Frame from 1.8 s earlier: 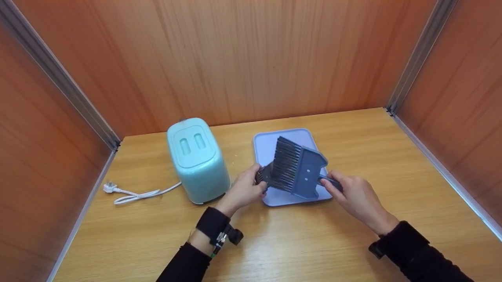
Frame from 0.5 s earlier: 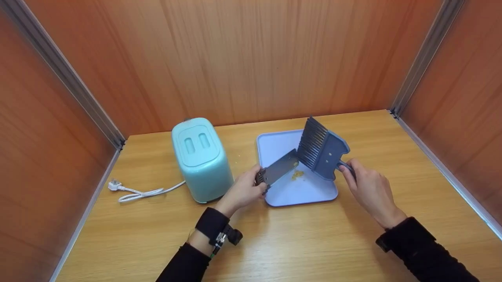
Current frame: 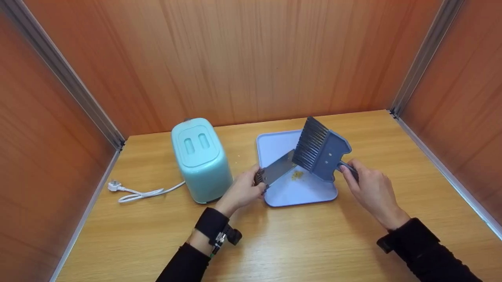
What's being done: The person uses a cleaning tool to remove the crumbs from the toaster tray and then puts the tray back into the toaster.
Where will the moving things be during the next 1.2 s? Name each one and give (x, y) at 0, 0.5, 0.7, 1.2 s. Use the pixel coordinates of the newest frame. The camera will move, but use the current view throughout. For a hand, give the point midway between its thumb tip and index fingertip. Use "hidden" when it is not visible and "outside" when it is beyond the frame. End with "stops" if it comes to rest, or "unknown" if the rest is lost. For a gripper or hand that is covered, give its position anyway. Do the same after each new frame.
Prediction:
blue hand brush: (325, 152) (324, 155) (328, 156) (315, 159)
right hand: (340, 171) (339, 173) (343, 173) (331, 175)

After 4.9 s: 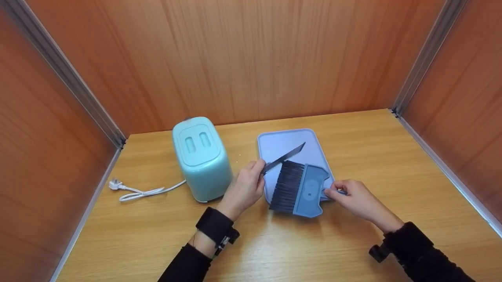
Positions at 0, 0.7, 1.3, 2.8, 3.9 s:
blue hand brush: (304, 190) (313, 181) (314, 183) (314, 182) (305, 185)
metal toaster crumb tray: (283, 158) (285, 160) (284, 160) (282, 161) (274, 170)

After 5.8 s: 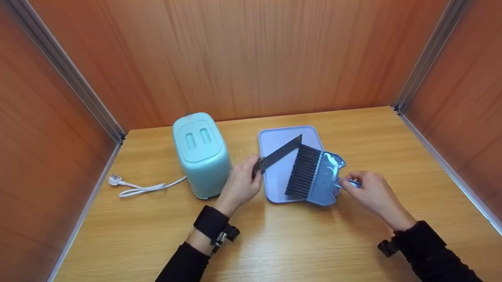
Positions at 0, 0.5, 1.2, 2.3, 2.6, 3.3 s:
blue hand brush: (318, 177) (317, 185) (317, 179) (315, 181) (315, 181) (313, 169)

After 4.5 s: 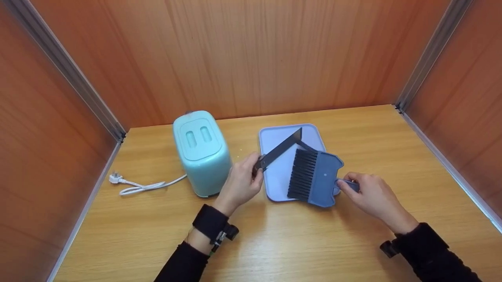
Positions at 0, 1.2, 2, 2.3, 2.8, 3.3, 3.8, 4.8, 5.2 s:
blue hand brush: (318, 178) (308, 186) (303, 197) (298, 202) (302, 195) (299, 198) (299, 197) (337, 162) (359, 150)
metal toaster crumb tray: (279, 150) (285, 153) (285, 154) (288, 155) (290, 155) (289, 155) (292, 156) (285, 155) (277, 153)
right hand: (337, 186) (328, 193) (322, 202) (318, 205) (321, 201) (320, 204) (317, 202) (355, 175) (376, 168)

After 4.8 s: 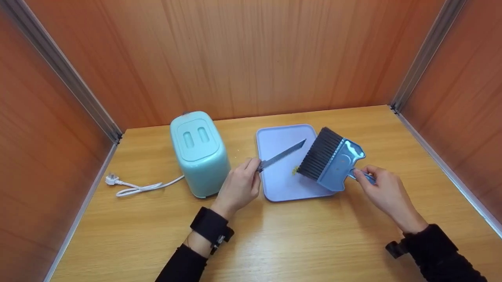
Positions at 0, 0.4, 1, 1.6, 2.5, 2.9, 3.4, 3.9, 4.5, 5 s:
blue hand brush: (334, 161) (356, 150) (377, 156) (376, 160) stops
metal toaster crumb tray: (282, 155) (275, 153) (274, 161) (274, 163) (269, 154) (270, 146) (282, 150) (284, 156) (282, 159) (275, 172)
left hand: (256, 170) (254, 171) (256, 176) (255, 173) (253, 167) (259, 169) (273, 174) (280, 181) (272, 173) (237, 147)
right hand: (352, 175) (373, 168) (387, 174) (388, 180) (381, 173) (344, 167) (296, 176) (286, 183) (286, 186) (286, 197)

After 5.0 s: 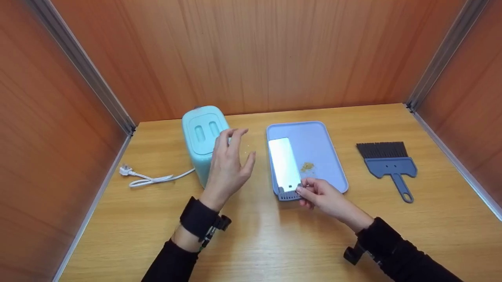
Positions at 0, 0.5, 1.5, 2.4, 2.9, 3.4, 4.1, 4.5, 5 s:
metal toaster crumb tray: (285, 168) (271, 189) (244, 213) (235, 214) (237, 216) (235, 209) (231, 199) (229, 195) (229, 193)
left hand: (248, 142) (222, 139) (207, 165) stops
right hand: (295, 193) (282, 212) (257, 233) (248, 234) (249, 235) (245, 227) (235, 210) (232, 201) (232, 196)

